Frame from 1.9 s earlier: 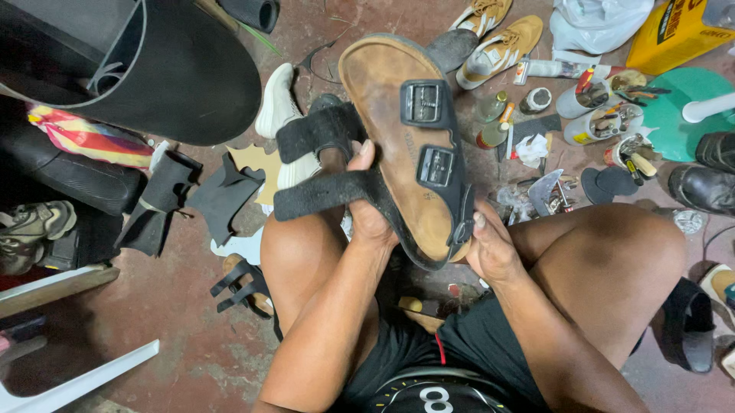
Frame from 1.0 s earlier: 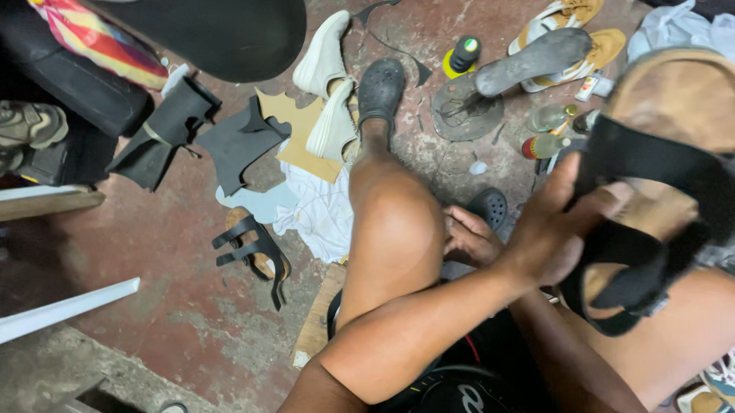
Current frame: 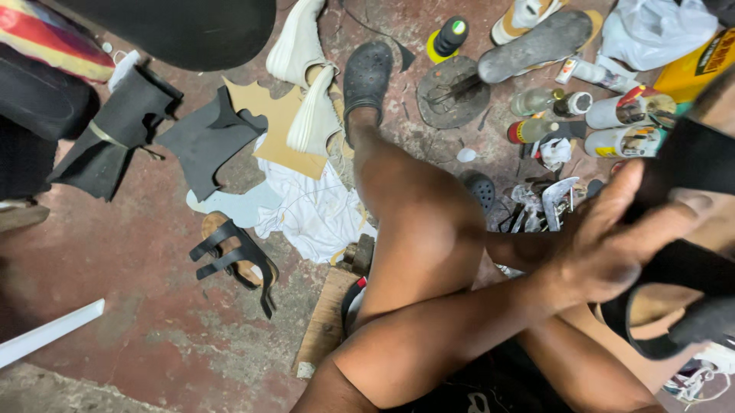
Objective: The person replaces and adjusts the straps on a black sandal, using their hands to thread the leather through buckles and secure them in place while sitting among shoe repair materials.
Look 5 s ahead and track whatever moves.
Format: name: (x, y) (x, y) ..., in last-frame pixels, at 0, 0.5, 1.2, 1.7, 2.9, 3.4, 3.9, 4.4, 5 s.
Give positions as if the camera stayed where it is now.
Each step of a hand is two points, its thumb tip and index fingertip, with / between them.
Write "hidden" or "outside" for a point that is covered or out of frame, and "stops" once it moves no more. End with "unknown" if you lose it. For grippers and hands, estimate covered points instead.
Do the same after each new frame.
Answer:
black buckled sandal with tan footbed: (687, 218) (629, 135) (609, 102) (725, 235) (546, 307) (553, 304) (556, 301) (567, 301) (568, 299)
left hand: (680, 209)/(682, 185) (589, 118)/(599, 101) (584, 141)/(571, 99) (617, 292)/(602, 195) (517, 342)/(509, 285) (545, 315)/(536, 298) (551, 318)/(545, 303) (592, 359)/(594, 324) (594, 362)/(602, 326)
right hand: (509, 226)/(489, 219) (515, 218)/(493, 204) (672, 323)/outside outside (585, 317)/(592, 331) (576, 321)/(579, 327) (572, 330)/(565, 315) (581, 344)/(586, 335) (583, 336)/(585, 324)

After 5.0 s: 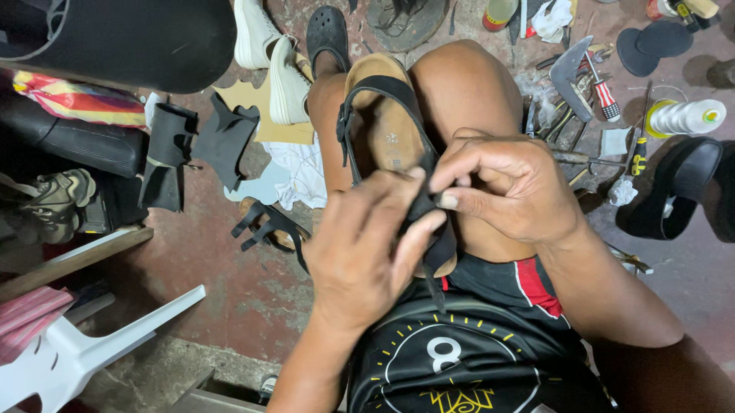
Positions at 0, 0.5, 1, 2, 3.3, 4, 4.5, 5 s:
black buckled sandal with tan footbed: (396, 163) (397, 164) (392, 166) (381, 164) (395, 165) (396, 165) (395, 162) (398, 157)
left hand: (436, 222)/(408, 178) (378, 224)/(343, 152) (393, 222)/(338, 161) (388, 205)/(363, 168) (398, 213)/(378, 171) (401, 211)/(384, 167) (401, 209)/(387, 167) (399, 210)/(381, 163)
right hand: (445, 200)/(438, 186) (438, 181)/(430, 169) (420, 171)/(418, 158) (417, 207)/(398, 162) (441, 213)/(435, 180) (439, 216)/(436, 184) (436, 214)/(436, 182) (408, 210)/(403, 171)

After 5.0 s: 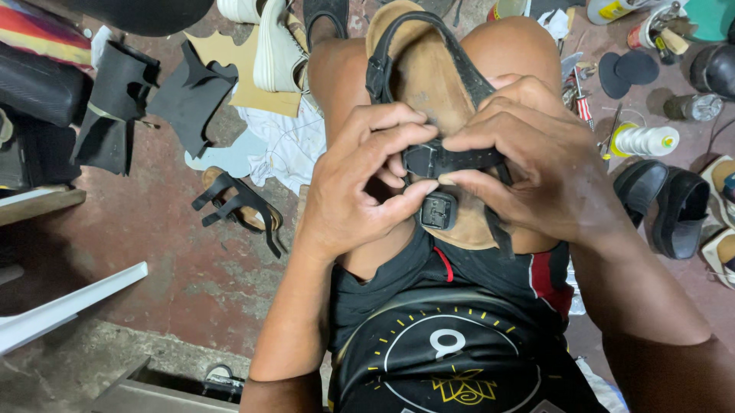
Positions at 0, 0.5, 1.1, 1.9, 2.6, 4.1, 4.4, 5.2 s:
black buckled sandal with tan footbed: (439, 128) (424, 142) (428, 135) (427, 134) (427, 133) (439, 143) (461, 162) (420, 116)
left hand: (427, 187)/(423, 132) (397, 175)/(376, 163) (380, 153)/(374, 160) (411, 182)/(395, 145) (416, 176)/(395, 143) (412, 169)/(395, 145) (417, 198)/(449, 148) (386, 190)/(372, 173)
right hand: (440, 187)/(447, 142) (454, 192)/(457, 152) (441, 187)/(443, 140) (443, 179)/(449, 145) (434, 176)/(438, 140) (471, 137)/(473, 122) outside/(449, 363) (432, 237)/(433, 163)

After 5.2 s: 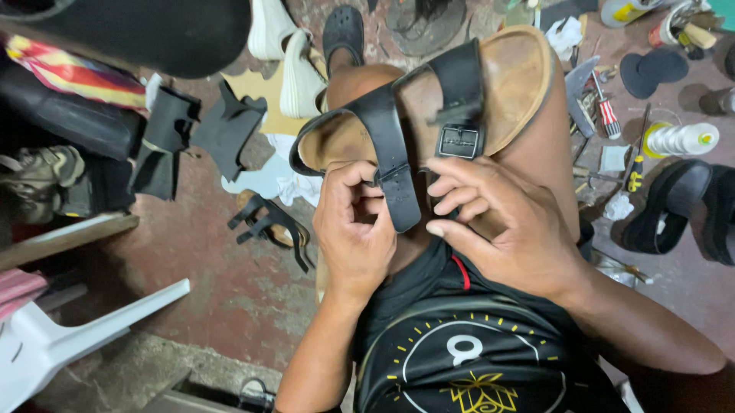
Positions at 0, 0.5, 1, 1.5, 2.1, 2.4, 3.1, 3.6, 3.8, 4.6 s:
black buckled sandal with tan footbed: (423, 115) (426, 124) (431, 126) (437, 117) (421, 103) (412, 97) (416, 93) (427, 91) (443, 92) (444, 111)
left hand: (394, 187)/(379, 170) (401, 193)/(393, 161) (409, 199)/(397, 168) (426, 185)/(402, 156) (425, 157)/(385, 118) (416, 146)/(379, 101) (413, 126)/(374, 82) (413, 135)/(381, 93) (410, 149)/(388, 102) (421, 201)/(398, 165)
right hand: (439, 231)/(436, 158) (437, 218)/(425, 196) (440, 218)/(443, 214) (469, 156)/(477, 145) (446, 91)/(454, 91) (433, 68)/(443, 67) (430, 49)/(439, 49) (438, 85)/(446, 78) (446, 186)/(451, 164) (442, 161)/(430, 119)

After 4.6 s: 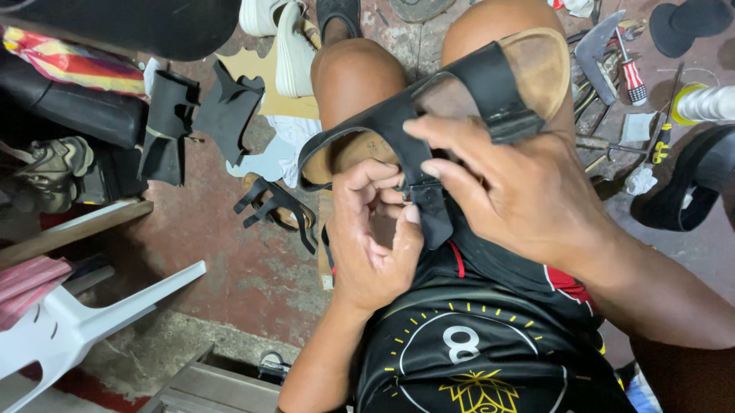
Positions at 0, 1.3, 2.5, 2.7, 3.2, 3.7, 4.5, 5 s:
black buckled sandal with tan footbed: (436, 112) (494, 164) (484, 182) (480, 179) (469, 175) (476, 177) (430, 156) (439, 83)
left hand: (413, 207)/(389, 171) (405, 208)/(418, 199) (411, 145)/(415, 161) (403, 135)/(411, 159) (423, 167)/(428, 117) (464, 226)/(457, 183) (448, 206)/(447, 157) (445, 105)/(474, 103)
right hand: (434, 169)/(420, 126) (579, 76)/(501, 57) (563, 97)/(520, 105) (557, 96)/(485, 110) (527, 79)/(449, 103) (538, 83)/(464, 95) (512, 176)/(447, 172) (530, 143)/(490, 33)

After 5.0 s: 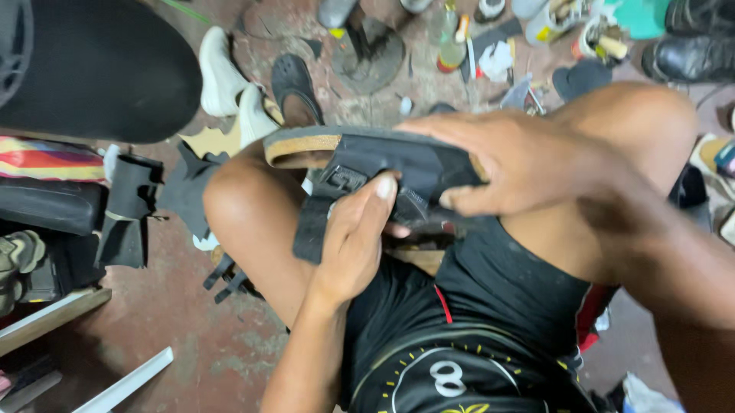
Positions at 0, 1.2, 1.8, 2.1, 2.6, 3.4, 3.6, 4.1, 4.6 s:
black buckled sandal with tan footbed: (379, 170) (335, 39) (340, 52) (339, 52) (369, 97) (385, 118) (374, 117) (441, 75) (459, 128)
left hand: (386, 187)/(410, 180) (344, 106)/(364, 80) (384, 105)/(388, 72) (363, 96)/(382, 81) (318, 119)/(390, 77) (394, 187)/(395, 79) (387, 168)/(393, 89) (292, 142)/(280, 113) (359, 109)/(425, 117)
right hand: (458, 203)/(411, 129) (384, 103)/(387, 105) (397, 81)/(406, 81) (395, 87)/(407, 95) outside (473, 4)/(451, 15) (466, 35)/(441, 45) outside/(514, 32) outside/(483, 9)

